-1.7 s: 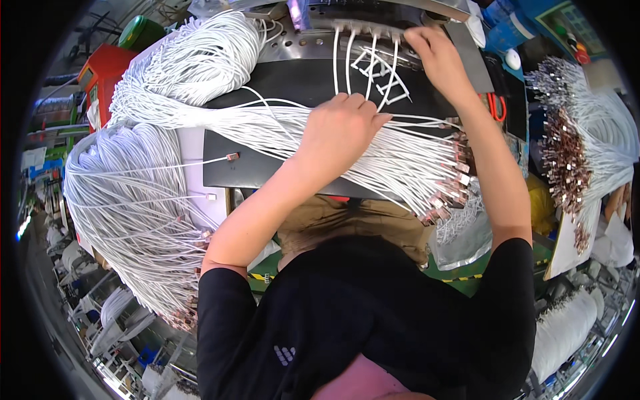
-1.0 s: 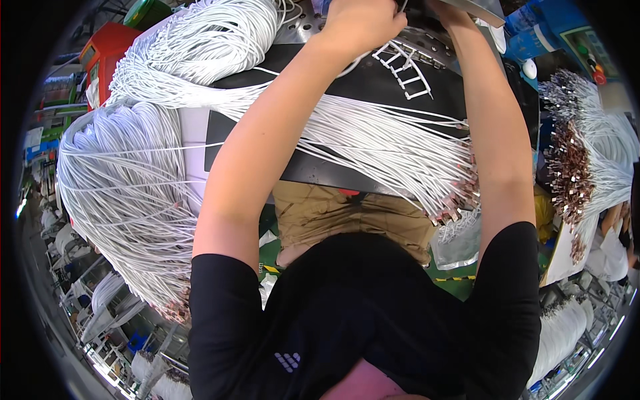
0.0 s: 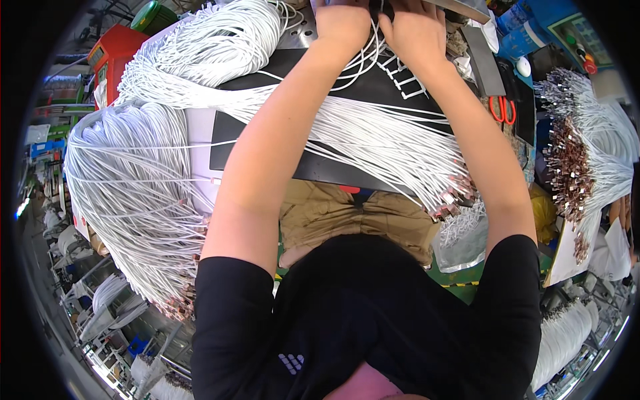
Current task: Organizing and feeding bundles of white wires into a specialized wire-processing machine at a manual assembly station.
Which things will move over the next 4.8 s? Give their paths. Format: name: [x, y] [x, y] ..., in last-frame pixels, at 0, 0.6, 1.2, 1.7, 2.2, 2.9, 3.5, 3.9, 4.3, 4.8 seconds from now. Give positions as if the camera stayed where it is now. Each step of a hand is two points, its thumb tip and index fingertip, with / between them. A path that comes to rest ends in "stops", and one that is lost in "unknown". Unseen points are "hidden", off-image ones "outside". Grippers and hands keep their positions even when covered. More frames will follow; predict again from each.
set of four white cables: hidden hidden hidden hidden hidden hidden hidden hidden [375, 173] [373, 98]
long bundle of white cables: [330, 122] [330, 122] [330, 122] [330, 122] [330, 122] [337, 116] [350, 113] [350, 114] [351, 134] [351, 134]
left hand: [362, 7]/outside [299, 195]/[312, 207] [262, 182]/[267, 181] [261, 179]/[276, 182] [389, 155]/[394, 127] [257, 66]/[254, 67] [312, 81]/[309, 80] [359, 78]/[343, 78] [403, 151]/[399, 169] [395, 55]/[403, 60]
right hand: [386, 16]/[395, 2] [512, 178]/[507, 177] [414, 215]/[425, 196] [419, 209]/[425, 192] [413, 95]/[409, 80] [491, 209]/[490, 205] [429, 81]/[429, 65] [438, 100]/[437, 84] [420, 110]/[415, 98] [420, 110]/[417, 106]

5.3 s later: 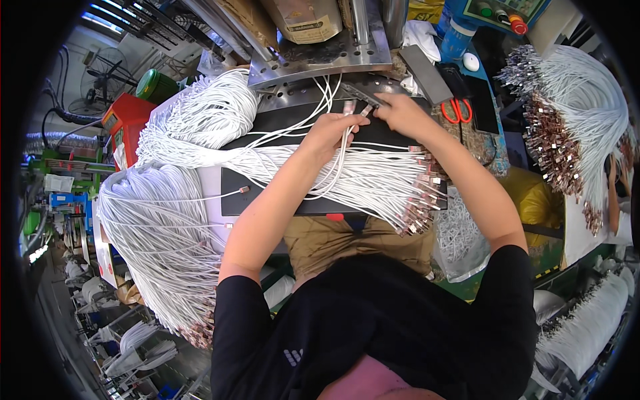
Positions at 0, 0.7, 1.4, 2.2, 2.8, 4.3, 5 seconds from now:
metal connector jig bar: [364, 96] [365, 97] [370, 98] [376, 98] [368, 110] [349, 104] hidden
set of four white cables: [344, 142] [343, 148] [356, 145] [356, 138] [357, 153] [352, 131] [321, 114]
left hand: [362, 117]/[366, 123] [364, 119]/[367, 126] [365, 120]/[362, 127] [356, 114]/[356, 124] [359, 127]/[353, 140] [366, 157]/[362, 151] [329, 65]/[324, 73]

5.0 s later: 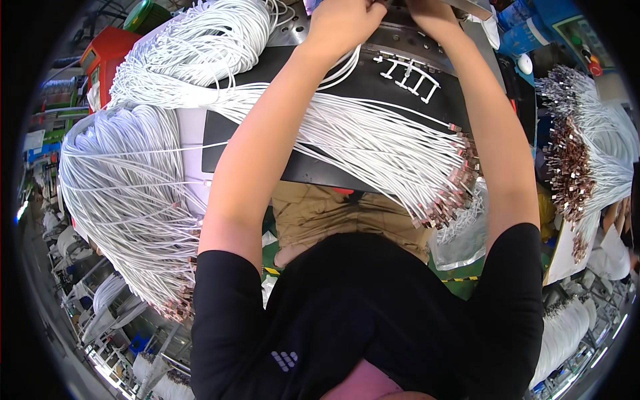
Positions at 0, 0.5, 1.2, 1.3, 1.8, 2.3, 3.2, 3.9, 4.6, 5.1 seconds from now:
set of four white cables: [350, 62] [367, 47] stops
long bundle of white cables: [320, 125] [320, 125] [320, 125] [320, 125] [320, 125] [320, 125] [348, 118] [337, 121] [342, 111] [351, 134]
left hand: [376, 10]/[365, 16] outside [276, 178]/[290, 181] [285, 174]/[299, 175] [284, 169]/[299, 174] [319, 193]/[330, 198] [272, 71]/[268, 66] [318, 87]/[317, 78] [328, 76]/[323, 75] [415, 131]/[400, 128]
right hand: outside [387, 10]/outside [425, 230]/[431, 219] [438, 222]/[443, 211] [447, 207]/[451, 196] [488, 193]/[478, 196] [493, 208]/[497, 205] [399, 84]/[397, 43] [441, 80]/[433, 69] [443, 112]/[434, 90]

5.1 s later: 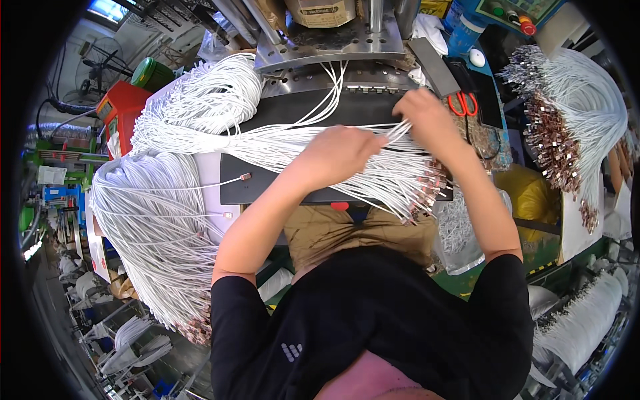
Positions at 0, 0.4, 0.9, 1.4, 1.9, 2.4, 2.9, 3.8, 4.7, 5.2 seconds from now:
metal connector jig bar: [374, 89] [374, 89] [374, 89] [373, 84] [371, 83] [387, 93] [389, 95] [373, 107] [373, 107] [347, 64]
metal connector jig bar: hidden hidden hidden hidden hidden hidden hidden hidden [348, 67] [362, 69]
set of four white cables: [334, 92] [334, 92] [334, 92] [334, 92] [334, 92] [334, 92] [334, 92] [328, 52] [226, 103] hidden
set of four white cables: [395, 132] [385, 140] [354, 125] [365, 126] [359, 131] [368, 132] [370, 133] [372, 142] [372, 142] [348, 100]
left hand: [380, 143]/[371, 145] [389, 143]/[394, 154] [361, 93]/[370, 102] [377, 109]/[376, 116] [375, 109]/[376, 113] [371, 107]/[369, 113] [374, 108]/[368, 117] [357, 78]/[340, 79] [222, 85]/[221, 83] [367, 137]/[358, 132]
right hand: [406, 123]/[393, 107] [406, 93]/[400, 96] [396, 101]/[392, 85] [391, 92]/[381, 95] [389, 96]/[385, 92] [387, 104]/[388, 98] [389, 111]/[389, 101] [375, 73]/[380, 63] [378, 69]/[381, 54] [381, 70]/[378, 57]

